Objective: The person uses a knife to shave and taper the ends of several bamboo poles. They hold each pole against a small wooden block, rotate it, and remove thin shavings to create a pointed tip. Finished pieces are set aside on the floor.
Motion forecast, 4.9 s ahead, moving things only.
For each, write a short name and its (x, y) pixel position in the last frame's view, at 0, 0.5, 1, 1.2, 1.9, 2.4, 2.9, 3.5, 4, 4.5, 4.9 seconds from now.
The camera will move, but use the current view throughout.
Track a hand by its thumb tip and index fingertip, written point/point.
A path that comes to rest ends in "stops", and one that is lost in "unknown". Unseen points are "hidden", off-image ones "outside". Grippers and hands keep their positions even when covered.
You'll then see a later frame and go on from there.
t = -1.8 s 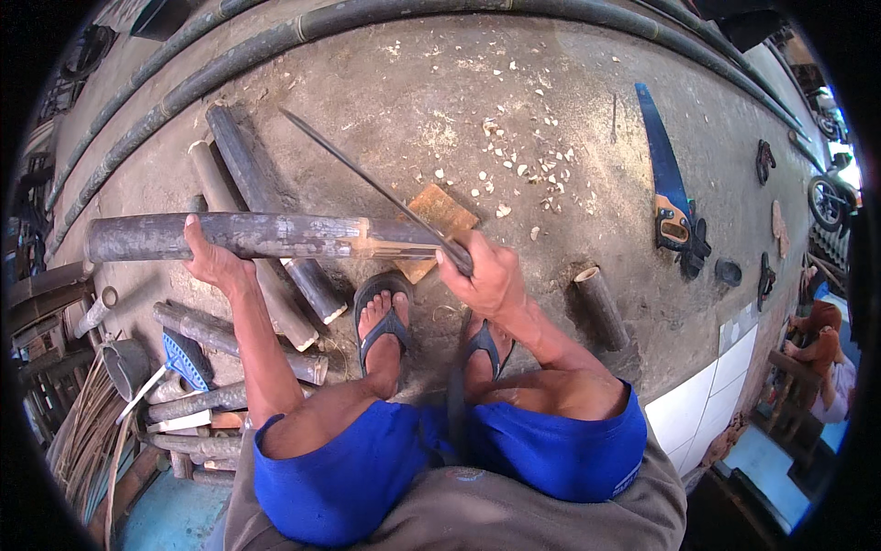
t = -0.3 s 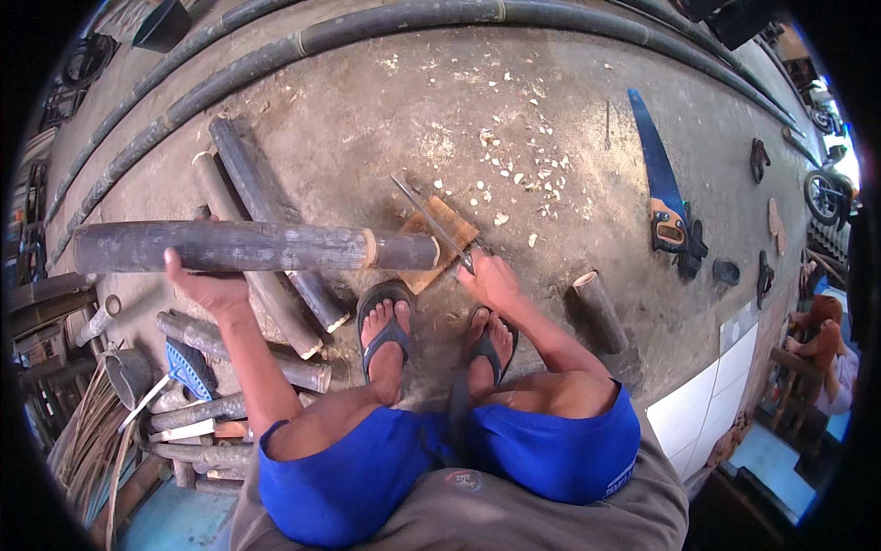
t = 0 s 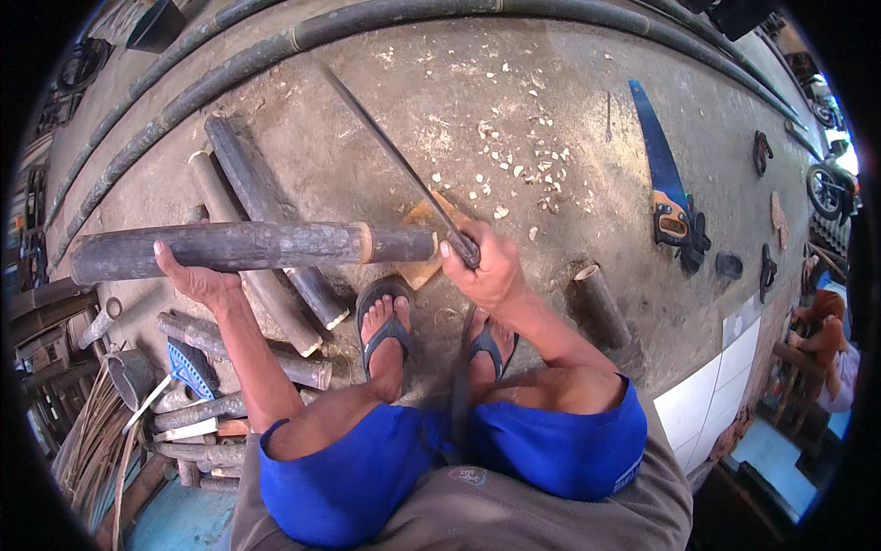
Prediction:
long dark bamboo pole with shaved end: (255, 245) (251, 249) (258, 244) (252, 252) (257, 249) (250, 256) (256, 254) (253, 260) stops
machete knife: (402, 165) (434, 226) (439, 221) (407, 186) (433, 231) (432, 229) (424, 232) (411, 209) (388, 179) stops
left hand: (160, 243)/(179, 226) (155, 260)/(176, 227) (158, 247)/(176, 226) (155, 261)/(174, 233) (159, 245)/(177, 228) (155, 260)/(178, 228) (163, 240)/(176, 231) (155, 260)/(167, 237) (157, 258)/(171, 243) stops
right hand: (444, 251)/(460, 234) (451, 257)/(467, 253) (452, 256)/(467, 248) (446, 254)/(461, 250) (451, 260)/(464, 248) (456, 272)/(471, 266) (450, 275)/(464, 267) (447, 267)/(463, 260) (440, 263)/(452, 253) stops

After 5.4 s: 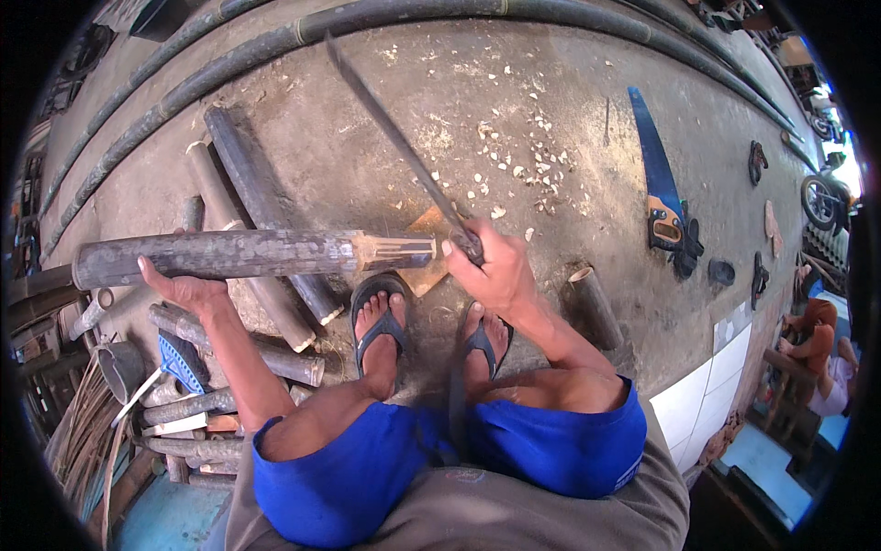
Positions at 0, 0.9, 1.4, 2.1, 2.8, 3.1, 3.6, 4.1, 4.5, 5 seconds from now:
long dark bamboo pole with shaved end: (255, 252) (256, 244) (235, 241) (217, 270) (224, 244) stops
machete knife: (409, 153) (426, 160) (432, 232) (411, 237) (485, 226) (482, 231) (541, 224) (521, 211) stops
short bamboo tube: (596, 307) (596, 307) (596, 307) (596, 307) (596, 307) (596, 307) (596, 307) (596, 305) (536, 277) (374, 232)
small wooden block: (429, 234) (429, 234) (429, 234) (429, 234) (429, 234) (429, 234) (429, 234) (429, 234) (429, 234) (446, 248)
left hand: (142, 260)/(162, 236) (140, 262)/(165, 223) (155, 250)/(193, 210) (210, 239)/(189, 237) (361, 289)/(321, 260) (337, 290)/(320, 267) (307, 279)/(287, 250) (305, 269)/(284, 242) (396, 252)/(379, 220) (335, 208)/(351, 205)
right hand: (447, 251)/(462, 245) (450, 253)/(461, 246) (463, 274)/(477, 272) (471, 273)/(481, 277) (520, 258)/(534, 256) (516, 262)/(532, 256) (520, 288)/(538, 266) (582, 333)/(610, 316) (553, 298)/(515, 304) (460, 273)/(468, 278)

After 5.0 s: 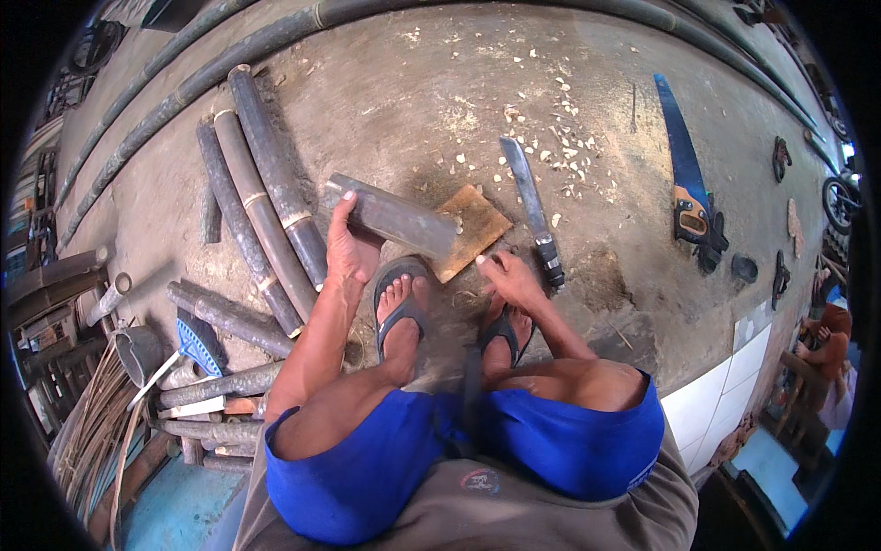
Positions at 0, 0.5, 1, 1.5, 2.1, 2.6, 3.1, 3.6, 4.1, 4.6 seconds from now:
machete knife: (531, 209) (528, 198) (522, 185) (430, 179) (463, 214) (453, 190) (455, 200) (447, 204) (440, 204) (451, 209)
short bamboo tube: (391, 216) (396, 204) (390, 213) (395, 224) (400, 219) (401, 221) (398, 228) (401, 232) (396, 229) (398, 238)
left hand: (350, 193)/(368, 190) (352, 195)/(338, 186) (345, 206)/(336, 212) (364, 210)/(341, 209) (368, 205)/(351, 202) (373, 202)/(354, 194) (363, 225)/(344, 203) (374, 217)/(350, 207) (371, 216)/(349, 199) (365, 222)/(348, 212)
right hand: (480, 257)/(487, 262) (526, 241)/(544, 216) (522, 246)/(531, 241) (473, 242)/(489, 235) (468, 238)/(485, 232) (483, 231)/(496, 227) (483, 249)/(498, 246) (472, 246)/(489, 243) (473, 253)/(489, 250) (478, 254)/(492, 250)

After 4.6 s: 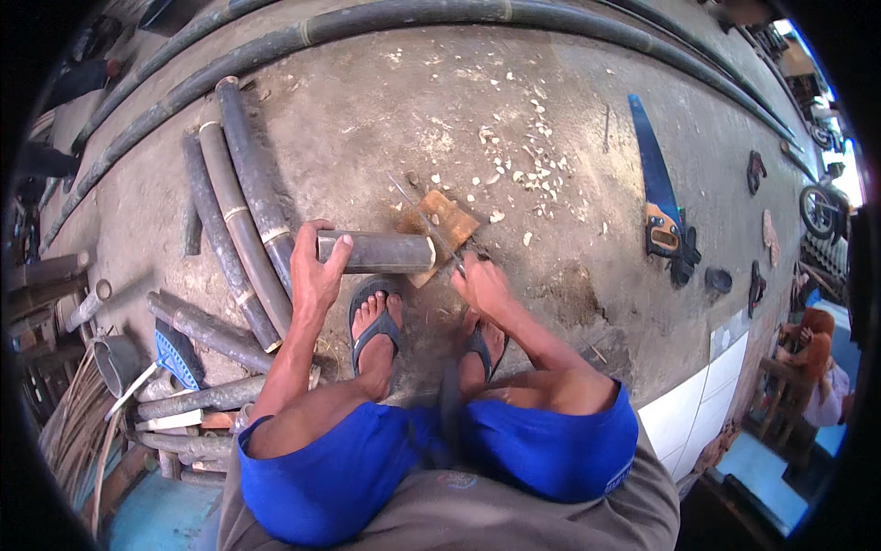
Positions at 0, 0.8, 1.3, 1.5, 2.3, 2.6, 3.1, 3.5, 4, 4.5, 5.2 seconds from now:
machete knife: (427, 225) (407, 191) (438, 214) (405, 176) (403, 204) (379, 183) (426, 214) (403, 205) (436, 220) (433, 226) (424, 228)
left hand: (344, 236)/(329, 226) (349, 232)/(336, 228) (365, 246)/(351, 229) (358, 251)/(344, 233) (349, 240)/(331, 233) (349, 251)/(332, 238) (361, 251)/(343, 218) (350, 240)/(342, 237) (355, 244)/(347, 235) (349, 249)/(337, 233) (356, 242)/(338, 233)
right hand: (454, 270)/(468, 266) (445, 250)/(462, 241) (460, 261)/(477, 257) (446, 247)/(461, 241) (449, 265)/(463, 255) (439, 262)/(453, 252) (455, 266)/(469, 261) (448, 264)/(465, 256) (455, 266)/(471, 258) (459, 274)/(475, 271) (449, 272)/(467, 268)

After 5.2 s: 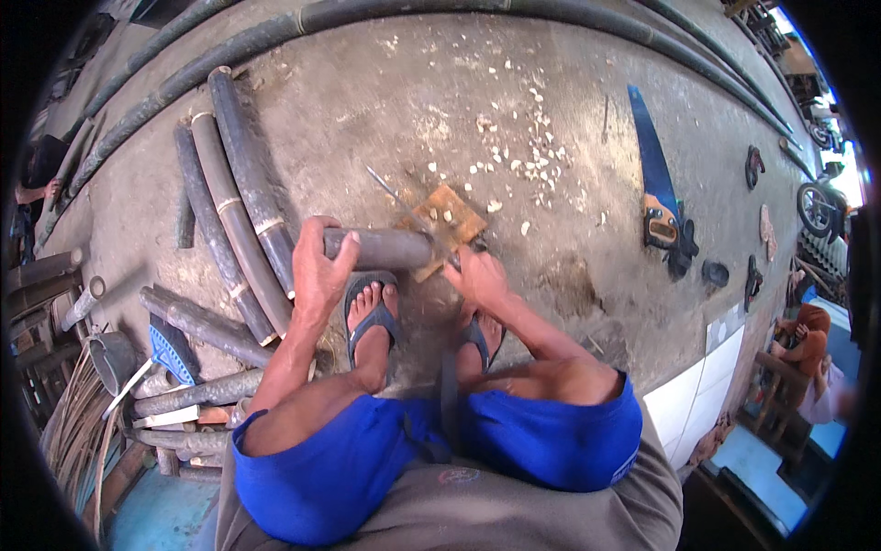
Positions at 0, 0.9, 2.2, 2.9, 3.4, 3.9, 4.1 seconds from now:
machete knife: (417, 219) (421, 209) (436, 210) (470, 191) (435, 219) (423, 211) (383, 164)
short bamboo tube: (377, 248) (386, 246) (390, 254) (355, 227) (376, 237) (387, 241) (378, 240)
left hand: (348, 234)/(330, 226) (364, 253)/(347, 231) (369, 283)/(358, 258) (376, 246)/(345, 211) (344, 228)/(328, 221) (362, 232)/(345, 218) (352, 235)/(336, 223)
right hand: (443, 264)/(461, 260) (447, 252)/(466, 249) (463, 257)/(476, 259) (482, 251)/(492, 259) (459, 271)/(473, 269) (450, 252)/(467, 248) (438, 249)/(453, 238)

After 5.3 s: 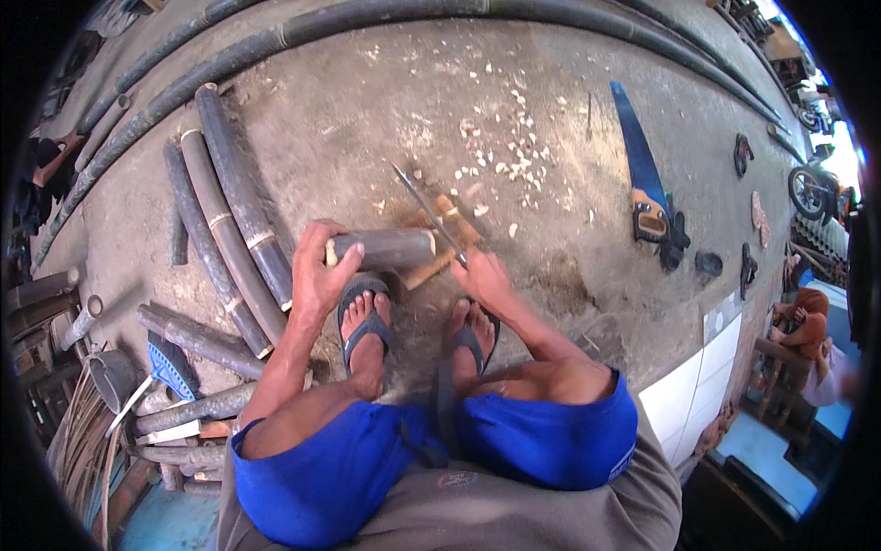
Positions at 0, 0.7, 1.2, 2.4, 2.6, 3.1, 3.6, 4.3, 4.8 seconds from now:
machete knife: (429, 216) (402, 186) (414, 211) (385, 175) (418, 211) (405, 197) (416, 217) (394, 176) (396, 164)
left hand: (355, 248)/(341, 232) (356, 267)/(343, 245) (342, 252)/(327, 234) (351, 249)/(336, 235) (357, 239)/(341, 224) (359, 264)/(346, 244) (356, 243)/(335, 221) (348, 253)/(327, 249) (357, 254)/(334, 244)
right hand: (448, 264)/(465, 257) (435, 259)/(450, 250) (443, 265)/(460, 261) (437, 257)/(451, 240) (446, 265)/(464, 260) (441, 257)/(458, 256) (448, 267)/(464, 258) (436, 256)/(452, 245) (440, 257)/(459, 246)

